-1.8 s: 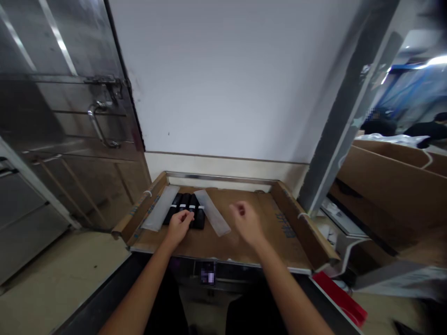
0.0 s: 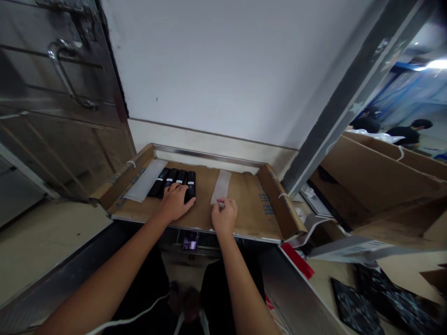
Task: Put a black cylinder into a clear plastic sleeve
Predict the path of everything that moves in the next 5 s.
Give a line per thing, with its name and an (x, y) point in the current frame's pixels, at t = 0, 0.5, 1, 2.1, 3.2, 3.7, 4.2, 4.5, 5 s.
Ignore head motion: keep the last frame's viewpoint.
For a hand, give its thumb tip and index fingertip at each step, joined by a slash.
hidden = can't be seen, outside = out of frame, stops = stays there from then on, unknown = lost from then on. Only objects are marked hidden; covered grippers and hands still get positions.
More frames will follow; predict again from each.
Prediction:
black cylinder with white label: (191, 184) (194, 185) (194, 185) (195, 185) (197, 185) (199, 185) (199, 183) (218, 191) (242, 194)
left hand: (194, 198)/(190, 189) (197, 200)/(196, 188) (198, 199)/(196, 188) (196, 199)/(195, 189) (196, 196)/(195, 188) (200, 190)/(196, 184) (202, 188)/(199, 185) (222, 191)/(222, 192) (215, 206)/(219, 201)
right hand: (220, 206)/(217, 203) (192, 252)/(190, 248) (193, 256)/(192, 241) (194, 252)/(193, 245) (203, 243)/(203, 238) (219, 261)/(218, 252) (216, 267)/(215, 257) (227, 217)/(230, 210) (235, 203)/(239, 204)

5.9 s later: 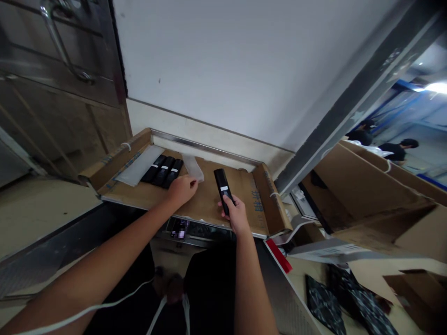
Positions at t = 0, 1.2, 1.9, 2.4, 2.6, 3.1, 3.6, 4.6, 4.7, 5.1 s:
black cylinder with white label: (224, 192) (239, 194) (210, 200) (212, 201) (213, 198) (211, 197) (212, 195) (211, 199) stops
right hand: (224, 196)/(223, 199) (230, 206)/(230, 201) (208, 204)/(209, 208) (210, 203)/(211, 207) (214, 201)/(213, 207) (212, 199)/(210, 202) (212, 196)/(211, 200) (203, 189)/(207, 182) stops

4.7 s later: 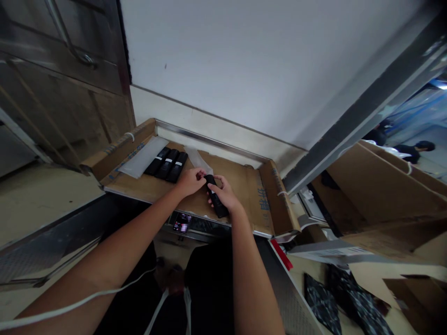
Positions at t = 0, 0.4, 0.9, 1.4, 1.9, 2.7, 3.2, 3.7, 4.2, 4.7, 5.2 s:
black cylinder with white label: (216, 195) (215, 195) (216, 196) (216, 195) (215, 196) (214, 188) (214, 189) (209, 184) (209, 181) (208, 179) (209, 176)
clear plastic sleeve: (198, 161) (198, 161) (198, 161) (198, 160) (201, 162) (202, 164) stops
right hand: (208, 185)/(212, 178) (209, 184)/(214, 177) (208, 185)/(213, 179) (208, 186)/(212, 176) (208, 185)/(215, 181) (212, 189)/(215, 180) (211, 185)/(218, 184) (212, 203)/(212, 179) (211, 202)/(212, 182) (210, 196)/(213, 183) (208, 191)/(214, 180)

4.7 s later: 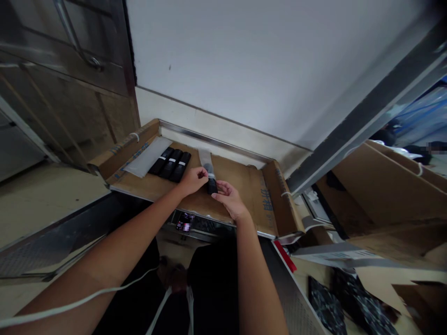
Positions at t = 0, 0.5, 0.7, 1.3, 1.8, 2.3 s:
black cylinder with white label: (211, 179) (211, 175) (210, 172) (207, 165) (205, 165) (208, 177)
clear plastic sleeve: (207, 165) (208, 165) (208, 166) (207, 166) (206, 167) (209, 182)
right hand: (213, 195)/(216, 183) (211, 191)/(217, 180) (210, 186)/(216, 180) (212, 181)/(214, 178) (214, 183)/(212, 180) (216, 208)/(213, 206)

